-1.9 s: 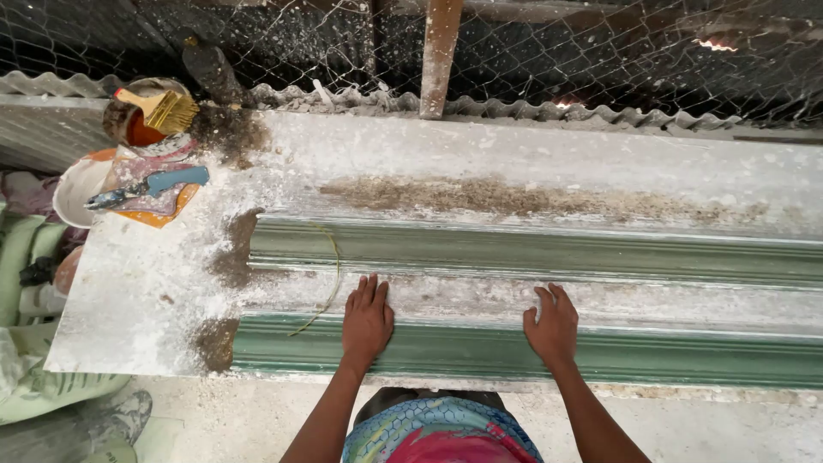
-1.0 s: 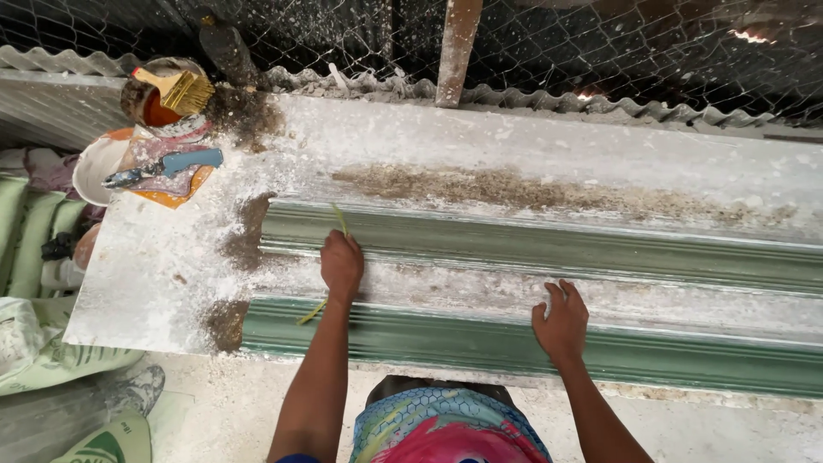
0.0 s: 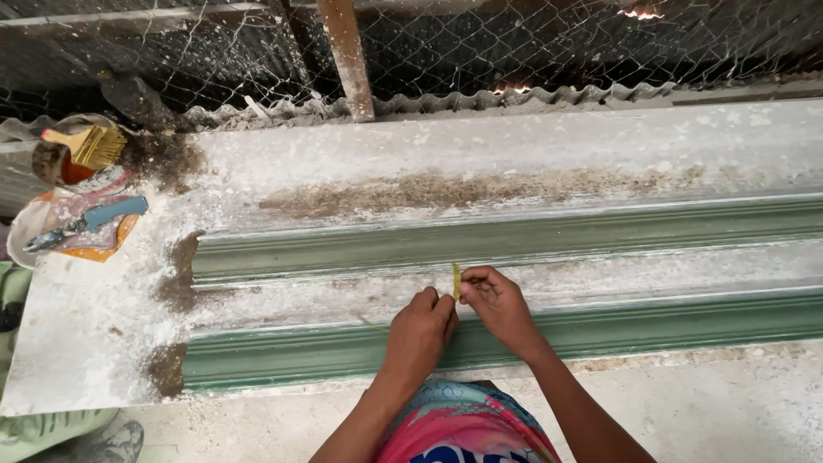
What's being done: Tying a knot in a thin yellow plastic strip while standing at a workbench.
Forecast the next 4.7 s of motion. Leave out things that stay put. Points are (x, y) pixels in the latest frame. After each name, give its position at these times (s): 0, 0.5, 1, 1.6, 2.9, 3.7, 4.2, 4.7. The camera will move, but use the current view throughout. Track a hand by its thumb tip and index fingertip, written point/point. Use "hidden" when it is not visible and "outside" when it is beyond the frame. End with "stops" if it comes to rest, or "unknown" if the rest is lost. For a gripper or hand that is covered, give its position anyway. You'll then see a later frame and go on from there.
yellow plastic strip: (457, 286) (489, 287) (502, 267) (477, 260) (491, 298) (487, 284) (473, 281) (541, 314)
left hand: (453, 311)/(445, 315) (490, 318)/(489, 296) (506, 276)/(506, 265) (484, 272)/(486, 267) (482, 296)/(478, 289) (478, 267)/(478, 265) (443, 261)/(446, 257) (345, 243)/(343, 239)
right hand: (463, 287)/(459, 274) (491, 286)/(494, 282) (509, 279)/(508, 281) (487, 273)/(487, 247) (487, 287)/(485, 276) (484, 268)/(480, 261) (492, 285)/(489, 286) (615, 243)/(610, 231)

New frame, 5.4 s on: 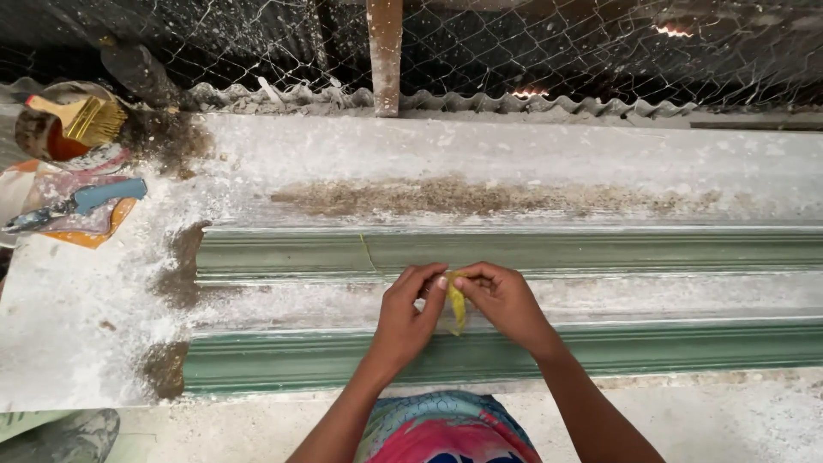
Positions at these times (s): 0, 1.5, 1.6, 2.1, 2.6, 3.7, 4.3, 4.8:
yellow plastic strip: (457, 298) (665, 344) (661, 315) (435, 291) (438, 294) (626, 288) (455, 294) (459, 328)
thin yellow plastic strand: hidden hidden hidden hidden hidden (328, 261) (348, 280) (348, 280)
left hand: (445, 284)/(450, 267) (337, 269)/(336, 266) (332, 269)/(331, 268) (396, 272)/(398, 257) (432, 283)/(435, 279) (330, 264)/(326, 260) (457, 317)/(442, 303) (420, 286)/(428, 285)
right hand: (458, 284)/(451, 272) (804, 326)/(798, 313) (749, 280)/(750, 267) (442, 285)/(437, 274) (442, 283)/(440, 274) (778, 294)/(754, 282) (467, 246)/(463, 244) (470, 266)/(458, 266)

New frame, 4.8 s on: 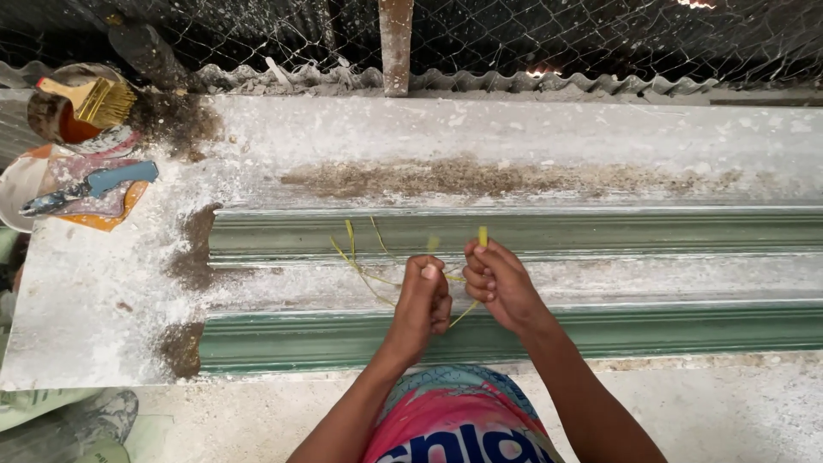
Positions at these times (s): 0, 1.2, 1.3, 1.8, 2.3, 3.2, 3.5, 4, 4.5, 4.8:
yellow plastic strip: (468, 310) (478, 310) (479, 311) (499, 251) (577, 235) (584, 249) (583, 244) (610, 244) (613, 213) (602, 215)
left hand: (429, 268)/(437, 267) (447, 270)/(453, 246) (446, 277)/(458, 266) (453, 266)/(460, 266) (546, 276)/(548, 278) (639, 287)/(636, 281) (636, 289)/(635, 282) (584, 270)/(593, 266) (595, 244)/(591, 247) (600, 254)/(597, 251)
right hand: (479, 248)/(467, 248) (460, 266)/(455, 283) (461, 275)/(461, 293) (534, 264)/(530, 254) (551, 267)/(529, 260) (579, 270)/(568, 273) (580, 259)/(567, 268) (653, 201)/(637, 200) (581, 245)/(556, 236) (581, 237)/(555, 237)

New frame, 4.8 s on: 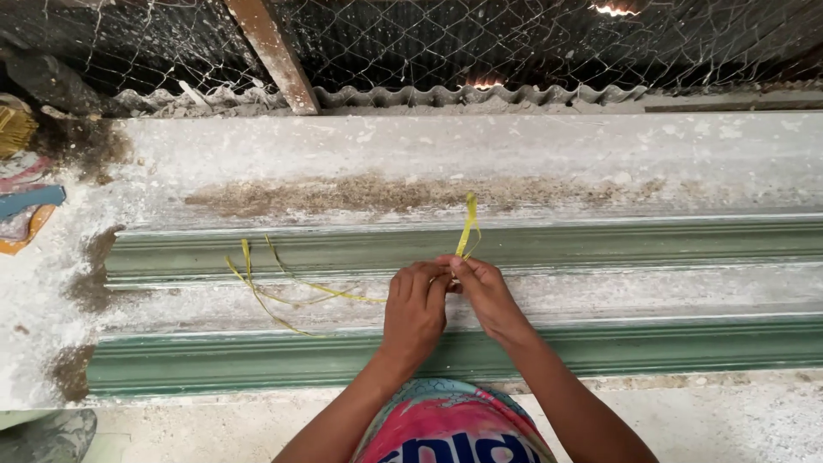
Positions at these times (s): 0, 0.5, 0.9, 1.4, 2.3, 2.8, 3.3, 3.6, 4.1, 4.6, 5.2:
yellow plastic strip: (467, 235) (438, 260) (433, 279) (452, 284) (460, 279) (453, 272) (450, 276) (447, 270) (459, 273) (460, 274) (466, 279)
left hand: (451, 277)/(451, 274) (458, 307)/(460, 302) (460, 319)/(462, 314) (434, 289)/(450, 287) (447, 275)/(453, 280) (444, 275)/(456, 270) (443, 273)/(453, 279) (440, 270)/(449, 270) (452, 275)/(458, 278) (458, 280)/(453, 279) (467, 287)/(462, 265)
right hand: (454, 258)/(435, 257) (457, 297)/(451, 305) (474, 313)/(476, 317) (450, 289)/(451, 285) (463, 280)/(470, 285) (461, 275)/(460, 274) (459, 273)/(456, 266) (453, 280)/(452, 271) (463, 274)/(458, 276) (469, 268)/(466, 269) (494, 257)/(492, 258)

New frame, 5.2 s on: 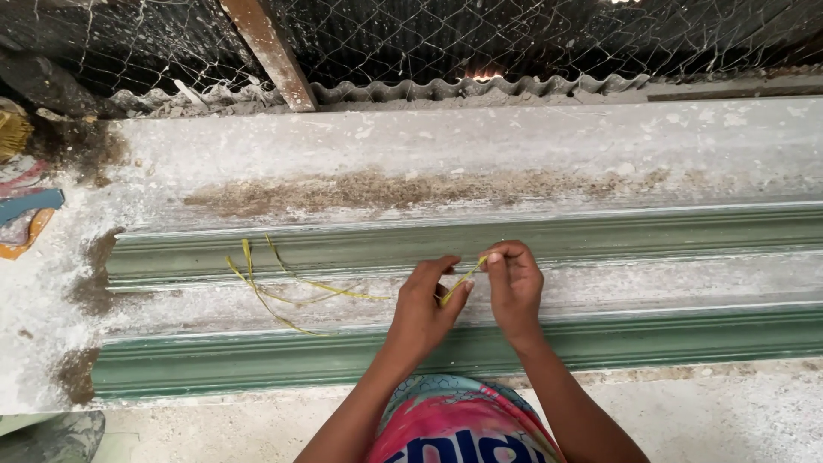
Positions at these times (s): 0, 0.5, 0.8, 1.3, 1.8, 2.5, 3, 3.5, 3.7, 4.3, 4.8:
yellow plastic strip: (465, 277) (475, 274) (478, 270) (453, 280) (479, 292) (482, 288) (445, 267) (472, 283) (434, 284) (473, 290) (425, 301)
left hand: (466, 285)/(461, 262) (454, 276)/(467, 279) (456, 281)/(457, 297) (447, 289)/(458, 286) (478, 323)/(494, 315) (464, 308)/(472, 310) (425, 259)/(433, 258) (469, 302)/(454, 309) (430, 264)/(423, 260) (477, 318)/(466, 325) (416, 271)/(409, 270)
right hand: (494, 254)/(492, 255) (464, 279)/(457, 271) (492, 270)/(487, 278) (483, 269)/(466, 267) (494, 270)/(492, 268) (505, 267)/(506, 271) (477, 288)/(487, 280) (486, 277)/(491, 277) (452, 305)/(459, 305) (490, 276)/(494, 279) (437, 322)/(448, 322)

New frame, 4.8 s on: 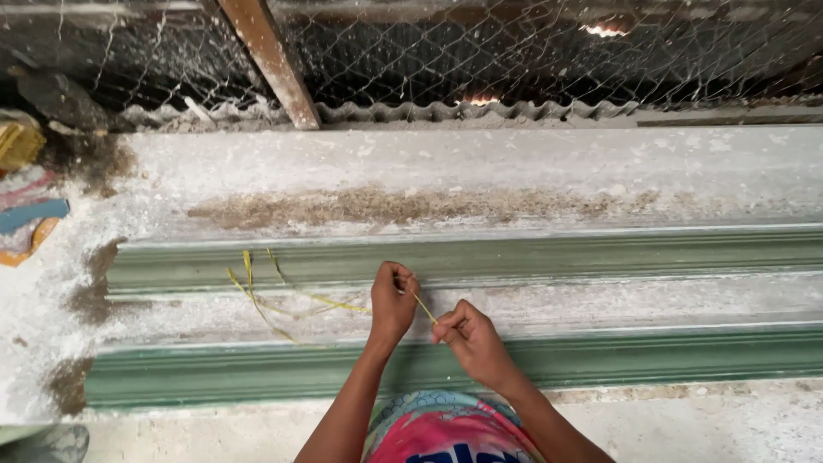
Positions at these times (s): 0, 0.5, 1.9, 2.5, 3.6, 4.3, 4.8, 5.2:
yellow plastic strip: (426, 309) (445, 323) hidden hidden (412, 301) stops
thin yellow plastic strand: (316, 297) (316, 297) (439, 352) (399, 362) (345, 338) (367, 280) (346, 291) (309, 329)
left hand: (416, 280)/(410, 279) (408, 339)/(405, 338) (425, 327)/(433, 326) (411, 306)/(419, 311) (339, 329)/(345, 329) (364, 317)/(369, 316) (369, 333)/(371, 330) (367, 360)/(376, 366)
right hand: (437, 330)/(448, 330) (465, 304)/(465, 306) (461, 285)/(450, 300) (430, 291)/(411, 293) (395, 335)/(387, 330) (368, 302)/(357, 303) (378, 314)/(372, 316) (397, 361)/(395, 368)

